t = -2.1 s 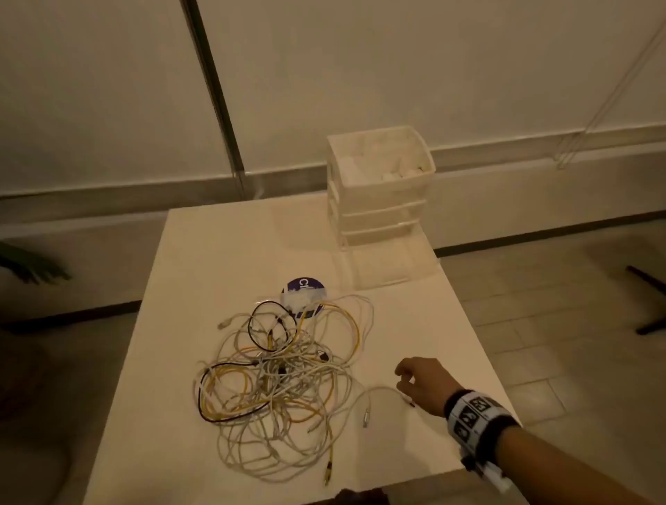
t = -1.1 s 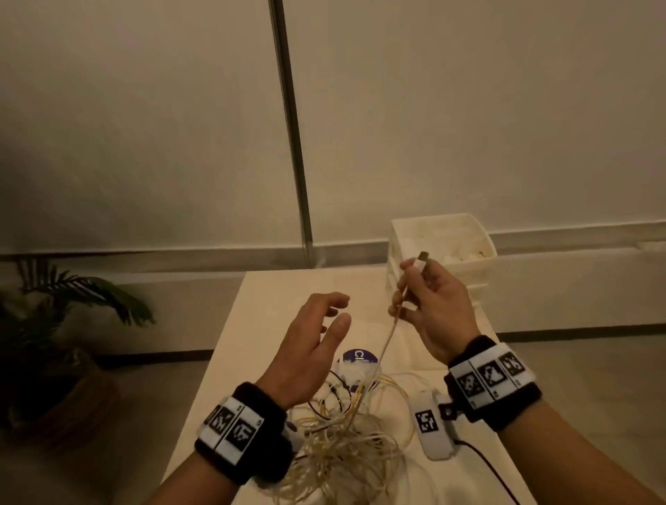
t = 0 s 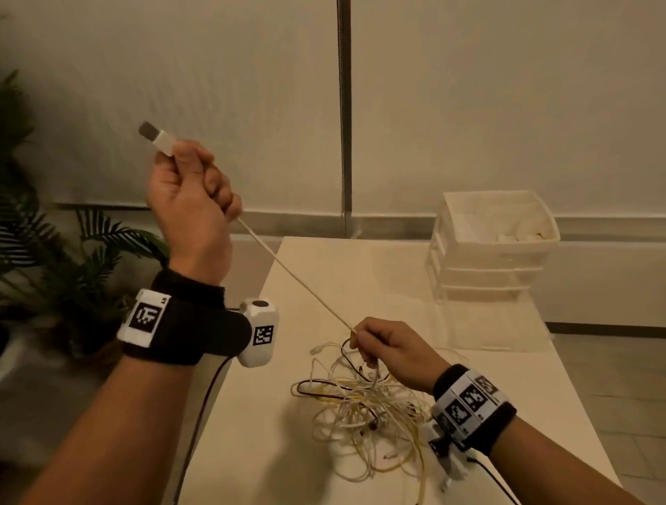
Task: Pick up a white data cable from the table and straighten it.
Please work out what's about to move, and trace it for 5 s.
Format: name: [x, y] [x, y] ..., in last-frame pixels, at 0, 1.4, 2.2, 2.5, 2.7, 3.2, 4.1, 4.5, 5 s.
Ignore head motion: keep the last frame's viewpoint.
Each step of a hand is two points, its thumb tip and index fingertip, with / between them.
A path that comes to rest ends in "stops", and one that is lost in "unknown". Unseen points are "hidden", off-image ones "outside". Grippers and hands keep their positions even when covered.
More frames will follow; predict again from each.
white cable with white USB plug: [317, 299] [346, 224] [338, 348] hidden hidden hidden outside [400, 376] [374, 442]
white cable with silver plug: hidden hidden hidden hidden hidden hidden [465, 403] [441, 343] [383, 303]
left hand: [189, 142]/[213, 162] [404, 259]/[410, 267] [330, 201]/[345, 205] unknown
right hand: [359, 334]/[355, 349] [412, 267]/[395, 278] [411, 336]/[408, 352] unknown

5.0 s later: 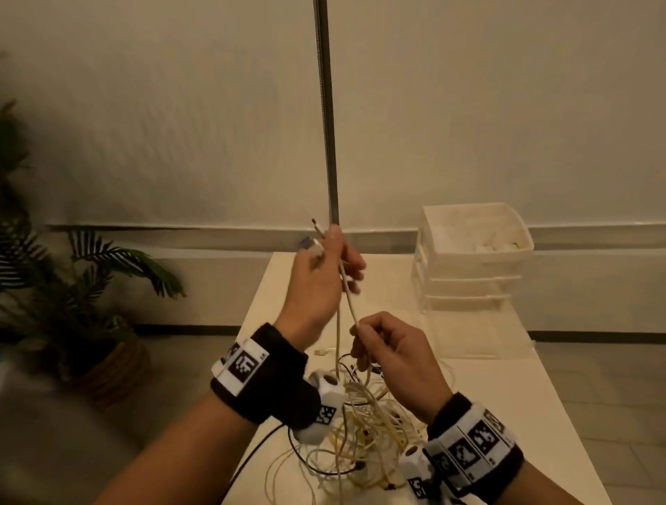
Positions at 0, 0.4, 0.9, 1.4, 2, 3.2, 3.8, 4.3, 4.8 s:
white cable with white USB plug: [339, 443] [294, 314] [280, 331] hidden hidden [324, 355] [297, 371] hidden hidden
white cable with silver plug: [352, 310] [332, 307] [370, 282] [393, 270] [406, 196] [374, 305] [381, 305] hidden hidden
left hand: [336, 225]/[360, 264] [272, 176]/[293, 226] [362, 231]/[348, 259] [368, 234]/[385, 237] [375, 279]/[419, 238] [379, 267]/[419, 257] [337, 262]/[346, 275] unknown
right hand: [362, 328]/[356, 337] [352, 340]/[351, 351] [380, 321]/[382, 330] [390, 290]/[387, 309] [392, 294]/[383, 305] [406, 283]/[397, 306] [406, 345]/[381, 354] unknown

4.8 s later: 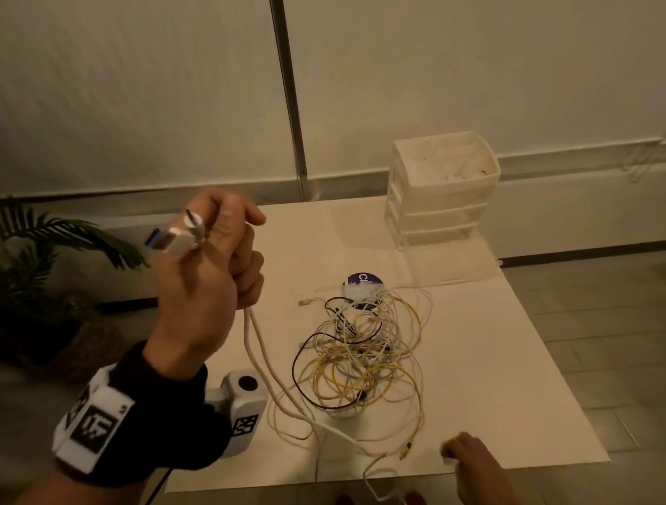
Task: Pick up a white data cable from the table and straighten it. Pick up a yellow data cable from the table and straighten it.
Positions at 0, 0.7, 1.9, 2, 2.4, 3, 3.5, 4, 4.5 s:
white cable with white USB plug: hidden [296, 351] [340, 255] [306, 241] [312, 348] [318, 358] [331, 365] [323, 297] [328, 372]
white cable with silver plug: hidden [312, 386] [347, 259] [313, 243] [320, 338] [336, 347] [332, 298] [332, 265] [338, 321]
yellow data cable: [390, 375] [403, 363] [351, 214] [345, 218] [322, 263] [397, 280] [355, 154] [342, 171] [335, 179]

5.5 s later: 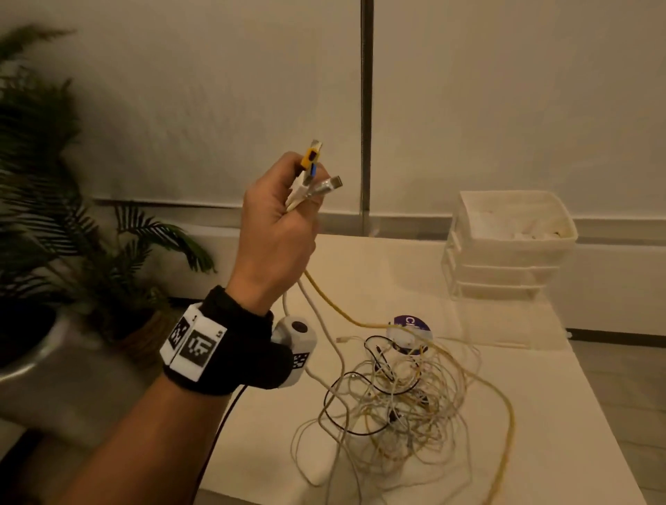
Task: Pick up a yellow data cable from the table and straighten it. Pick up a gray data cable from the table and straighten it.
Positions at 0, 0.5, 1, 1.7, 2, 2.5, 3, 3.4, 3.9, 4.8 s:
white cable with white USB plug: hidden hidden hidden [234, 376] [259, 368] [345, 355] [375, 374] [336, 344] [366, 344] [358, 387]
white cable with silver plug: hidden hidden hidden [241, 372] [265, 365] [351, 352] [385, 368] [346, 338] [370, 342] [372, 401]
yellow data cable: hidden hidden hidden [247, 370] [271, 360] [359, 347] [395, 364] [360, 344] [373, 347] [359, 400]
gray data cable: [364, 346] [364, 346] [364, 346] [344, 343] [373, 333] [455, 272] [419, 286] [394, 312] [447, 292] [444, 296]

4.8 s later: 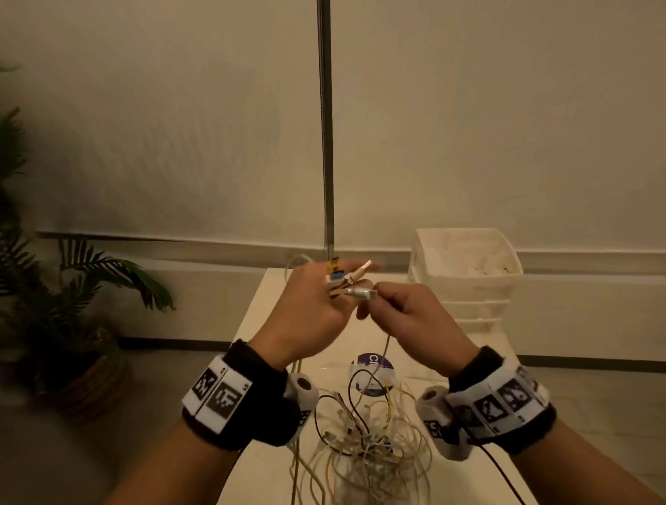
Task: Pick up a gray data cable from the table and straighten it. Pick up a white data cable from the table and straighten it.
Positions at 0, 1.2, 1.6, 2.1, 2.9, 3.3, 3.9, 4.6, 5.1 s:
white cable with white USB plug: [295, 458] [263, 451] hidden hidden [184, 458] [162, 456] [267, 435] [343, 428] [281, 343]
white cable with silver plug: [310, 474] [283, 453] hidden hidden [196, 454] [174, 452] [275, 434] [355, 426] [284, 349]
yellow data cable: [296, 474] [288, 458] hidden hidden [204, 500] [181, 455] [283, 432] [363, 421] [296, 349]
gray data cable: [386, 349] [353, 181] hidden hidden [238, 504] [207, 489] [291, 432] [372, 426] [318, 383]
thin white data cable: hidden hidden hidden hidden hidden [300, 459] [388, 346] [400, 349] [358, 348]
left hand: [369, 277]/[382, 285] [327, 260]/[324, 247] unknown
right hand: [364, 294]/[360, 319] [444, 229]/[424, 239] unknown

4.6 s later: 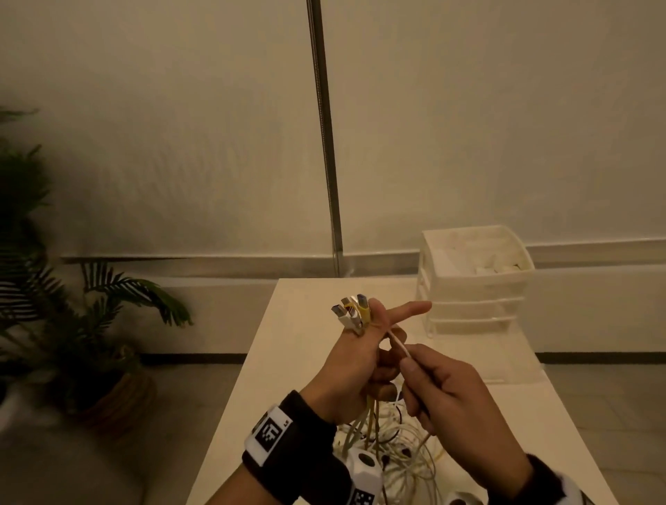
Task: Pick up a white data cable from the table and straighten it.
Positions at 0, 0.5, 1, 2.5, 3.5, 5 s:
white cable with white USB plug: [351, 435] [287, 354] outside [295, 459] [296, 446] [290, 422]
white cable with silver plug: [362, 432] [290, 359] outside [333, 462] [332, 449] [339, 425]
yellow data cable: [370, 427] [302, 359] outside [326, 461] [337, 454] [328, 429]
gray data cable: [378, 432] [323, 391] outside [342, 462] [345, 449] [353, 425]
thin white data cable: [404, 354] [363, 355] [436, 449] [369, 304] [365, 302] [384, 294]
left hand: [383, 296]/[429, 303] [237, 231]/[264, 271] [390, 362]/[413, 355] [308, 233]/[323, 237] [318, 239]/[333, 244] [320, 246]/[342, 229]
right hand: [401, 361]/[381, 369] [407, 391]/[405, 414] [405, 375]/[420, 410] [404, 357]/[392, 365] [387, 354]/[377, 362] [404, 346]/[391, 352]

